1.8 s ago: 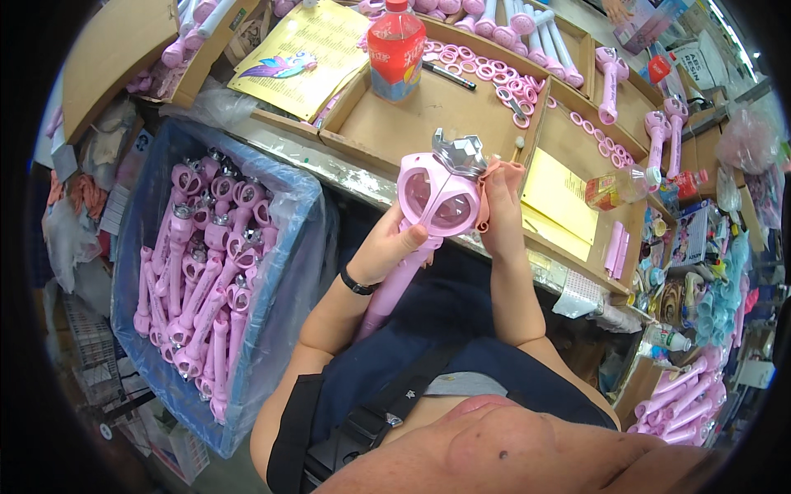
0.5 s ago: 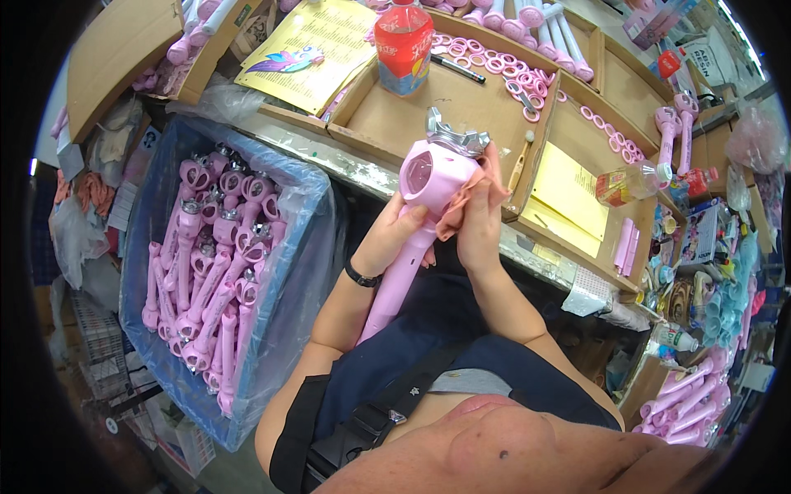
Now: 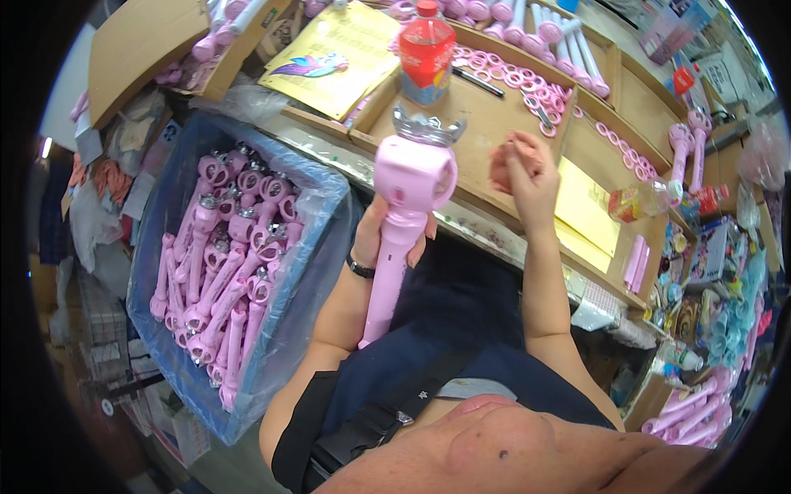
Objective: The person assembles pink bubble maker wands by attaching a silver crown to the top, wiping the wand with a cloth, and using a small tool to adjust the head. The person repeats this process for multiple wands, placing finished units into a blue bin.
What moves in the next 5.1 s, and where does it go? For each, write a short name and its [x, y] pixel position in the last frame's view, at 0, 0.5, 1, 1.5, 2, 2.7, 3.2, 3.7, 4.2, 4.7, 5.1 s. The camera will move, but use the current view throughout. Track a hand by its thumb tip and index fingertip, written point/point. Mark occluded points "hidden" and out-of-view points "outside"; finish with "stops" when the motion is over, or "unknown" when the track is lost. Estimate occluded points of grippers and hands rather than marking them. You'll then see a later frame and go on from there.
pink wand with silver crown: [400, 228] [383, 202] [404, 198] [403, 201] [352, 203] [351, 231] [367, 220] [384, 222] [386, 223] [390, 214] [388, 225]
salmon-colored cloth: [510, 163] [486, 155] stops
small thin white-tipped tool: [555, 236] [555, 236] [555, 236] [555, 236] [555, 236] [558, 219] [580, 233] [409, 207] [420, 200] [439, 198] [434, 208]
left hand: [371, 187]/[427, 184] [339, 161]/[389, 142] [339, 164]/[391, 134] [338, 169]/[383, 136] [268, 170]/[318, 134] [299, 197]/[348, 170] [333, 187]/[358, 165] [362, 193]/[384, 175] [390, 201]/[382, 177] [414, 212]/[379, 168] [382, 194]/[383, 166]
right hand: [505, 150]/[508, 137] [417, 278]/[418, 249] [428, 296]/[414, 272] [426, 293]/[415, 266] [473, 277]/[449, 267] [563, 229]/[569, 244] [590, 246]/[588, 240] [428, 215]/[428, 203] [436, 205]/[443, 198] [444, 197]/[439, 213] [438, 214]/[447, 204]

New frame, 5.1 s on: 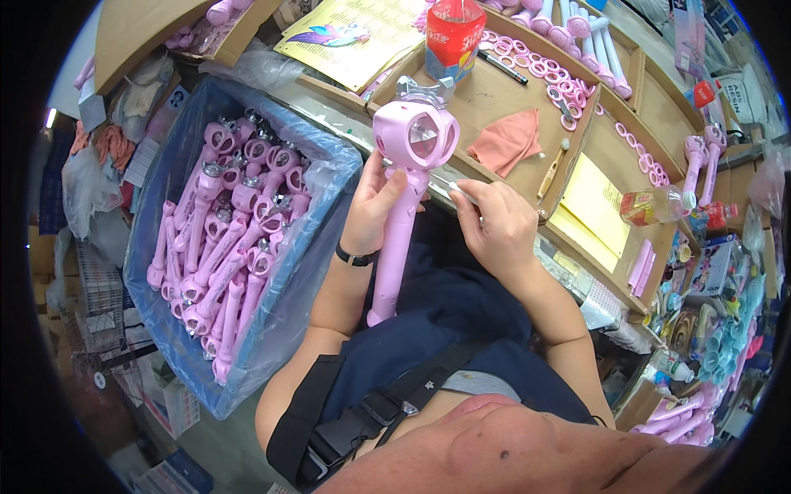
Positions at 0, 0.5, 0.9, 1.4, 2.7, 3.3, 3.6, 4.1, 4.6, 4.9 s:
pink wand with silver crown: [403, 204] [410, 206] [413, 202] [401, 175] [419, 190] [434, 193] [439, 167] [444, 175] [414, 202] [417, 203]
small thin white-tipped tool: [460, 190] [460, 188] [470, 191] [463, 238] [478, 256] [486, 244] [468, 245] [484, 248] [609, 197] [581, 227]
left hand: [400, 171]/[401, 142] [426, 189]/[411, 145] [438, 193]/[397, 140] [364, 155]/[392, 118] [388, 145]/[409, 118] [366, 139]/[380, 107] [402, 128]/[374, 102] [401, 125]/[369, 100] [354, 166]/[405, 140] [356, 168]/[403, 142]
right hand: [457, 196]/[467, 188] [461, 197]/[472, 190] [475, 190]/[475, 195] [429, 260]/[455, 235] [435, 281]/[461, 261] [469, 284]/[483, 258] [462, 250]/[478, 234] [458, 257]/[480, 243] [594, 206]/[599, 212] [640, 209]/[673, 213]

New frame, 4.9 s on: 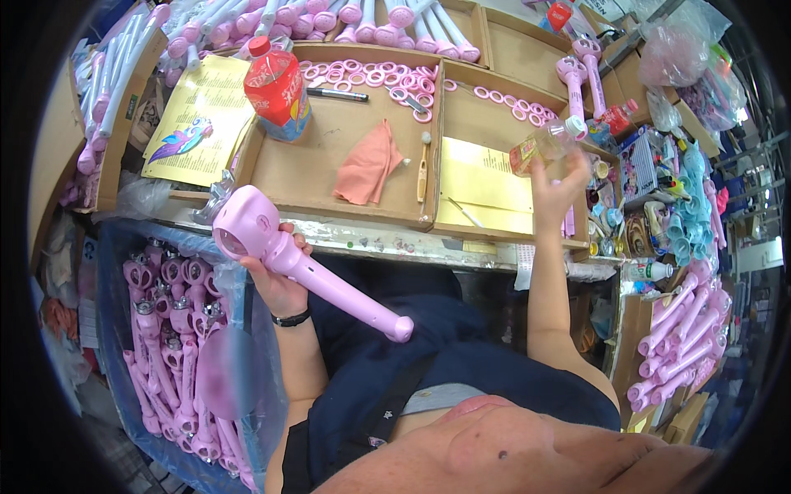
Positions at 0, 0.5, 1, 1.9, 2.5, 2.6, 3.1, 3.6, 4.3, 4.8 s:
pink wand with silver crown: [307, 269] [310, 269] [308, 271] [308, 272] [317, 245] [314, 244] [308, 244] [321, 250] stops
clear bottle with white cap: [544, 147] [477, 135] stops
clear label with black text: hidden hidden hidden hidden hidden [535, 138] [500, 183] [375, 230] [370, 225] [369, 225]
left hand: [239, 267]/[271, 218] [243, 262]/[275, 218] [241, 266]/[274, 222] [243, 267]/[271, 222] [243, 276]/[255, 234] [246, 274]/[256, 235] [264, 274]/[263, 235] [284, 277]/[280, 249] stops
right hand: [530, 158]/[565, 145] [461, 145]/[497, 120] [491, 167]/[497, 150] [495, 155]/[493, 146] [543, 137]/[540, 136] [545, 136]/[543, 135] [512, 179]/[511, 174] [394, 221]/[398, 214] [389, 219]/[392, 213] [386, 220]/[389, 214]

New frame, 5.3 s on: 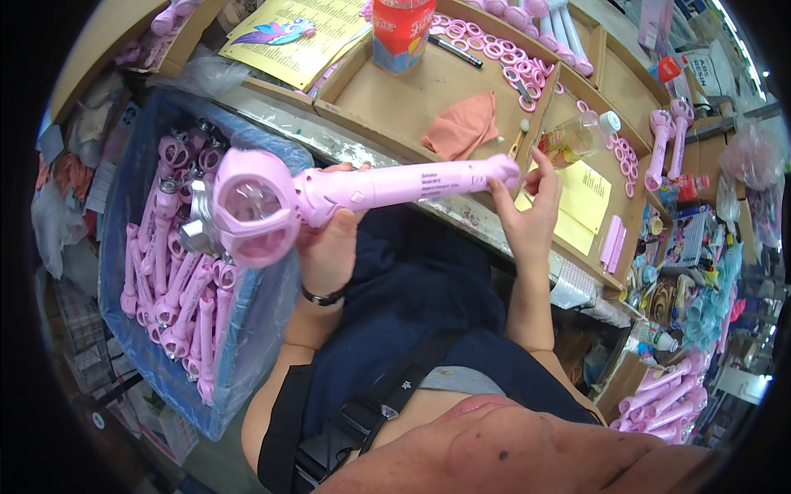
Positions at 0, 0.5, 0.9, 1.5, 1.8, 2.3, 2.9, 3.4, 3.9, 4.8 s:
pink wand with silver crown: [365, 190] [372, 87] [371, 124] [532, 111] [680, 79] [631, 76] [638, 103] stops
pink wand with silver crown: hidden hidden hidden hidden hidden hidden hidden hidden [174, 300] [474, 158]
salmon-colored cloth: [462, 126] [462, 126] [462, 126] [462, 126] [462, 126] [462, 126] [462, 126] [470, 121] [482, 112] [489, 127]
clear label with black text: [447, 183] [425, 193] [409, 201] hidden hidden hidden hidden hidden hidden hidden
left hand: [348, 211]/[325, 166] [350, 117]/[362, 90] [423, 109]/[490, 143] [501, 226]/[488, 136] [422, 251]/[424, 231] [186, 273]/[191, 265] [181, 266]/[190, 274] [173, 261]/[180, 266] [162, 267]/[163, 267] [445, 263]/[471, 228]
right hand: [493, 181]/[535, 151] [414, 206]/[436, 176] [433, 274]/[402, 244] [474, 247]/[494, 217] [666, 119]/[661, 118] [630, 96]/[628, 101] [646, 141]/[657, 131] [460, 155]/[454, 147] [495, 99]/[496, 103] [495, 106]/[510, 94]

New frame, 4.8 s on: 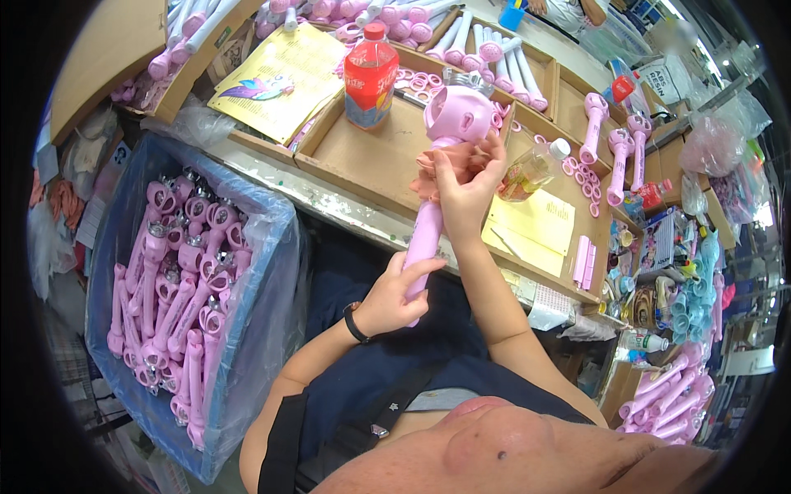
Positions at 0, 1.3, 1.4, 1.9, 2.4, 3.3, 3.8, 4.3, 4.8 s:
pink wand with silver crown: [438, 198] [454, 214] [457, 211] [422, 162] [282, 235] [358, 269] [362, 273] [379, 275] [382, 272]
salmon-colored cloth: [450, 169] [470, 182] [474, 175] [408, 289] [417, 280] [414, 188] [405, 211] [445, 231] [447, 242]
left hand: [421, 297]/[441, 262] [371, 268]/[381, 255] [356, 260]/[368, 252] [348, 220]/[360, 191] [205, 271]/[241, 178] [387, 242]/[351, 188] [394, 256]/[349, 193] [407, 269]/[376, 201] [407, 275]/[380, 217]
right hand: [452, 149]/[465, 137] [500, 155]/[463, 145] [509, 157]/[473, 144] [398, 268]/[401, 256] [422, 254]/[399, 256] [402, 189]/[390, 174] [385, 209]/[378, 196] [445, 234]/[427, 188] [449, 188]/[417, 184]

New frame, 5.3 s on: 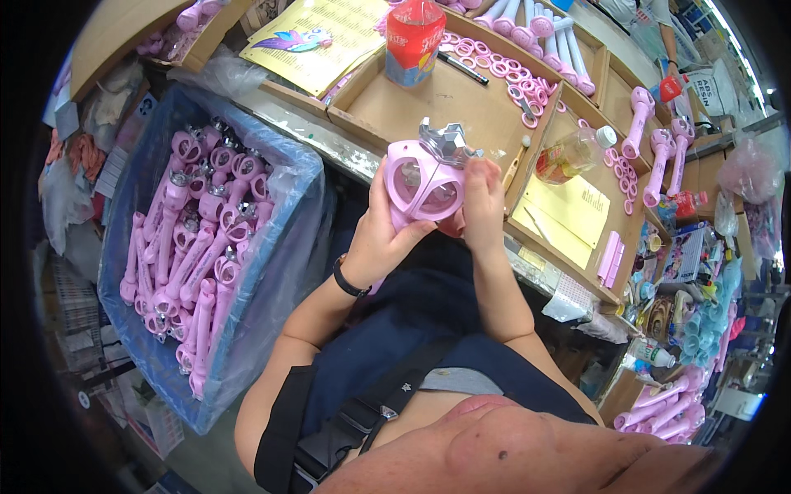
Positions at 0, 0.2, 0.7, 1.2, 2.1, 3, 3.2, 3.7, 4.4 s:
pink wand with silver crown: [403, 228] [410, 236] [395, 235] [403, 249] [396, 248] [288, 184] [303, 185] [324, 182] [315, 182]
salmon-colored cloth: [462, 212] [454, 235] [424, 248] [473, 212] [439, 269] [459, 240] [451, 242] [433, 227] [426, 294]
left hand: [432, 222]/[386, 157] [431, 222]/[410, 162] [385, 188]/[422, 189] [386, 187]/[443, 218] [376, 193]/[435, 211] [201, 169]/[229, 124] [207, 178]/[240, 132] [229, 188]/[270, 147] [244, 177]/[299, 111]
right hand: [472, 162]/[454, 177] [466, 241]/[496, 172] [405, 244]/[393, 218] [470, 225]/[462, 186] [406, 276]/[404, 254] [485, 212]/[457, 209] [487, 221]/[453, 206] [410, 233]/[437, 197] [395, 258]/[385, 292]

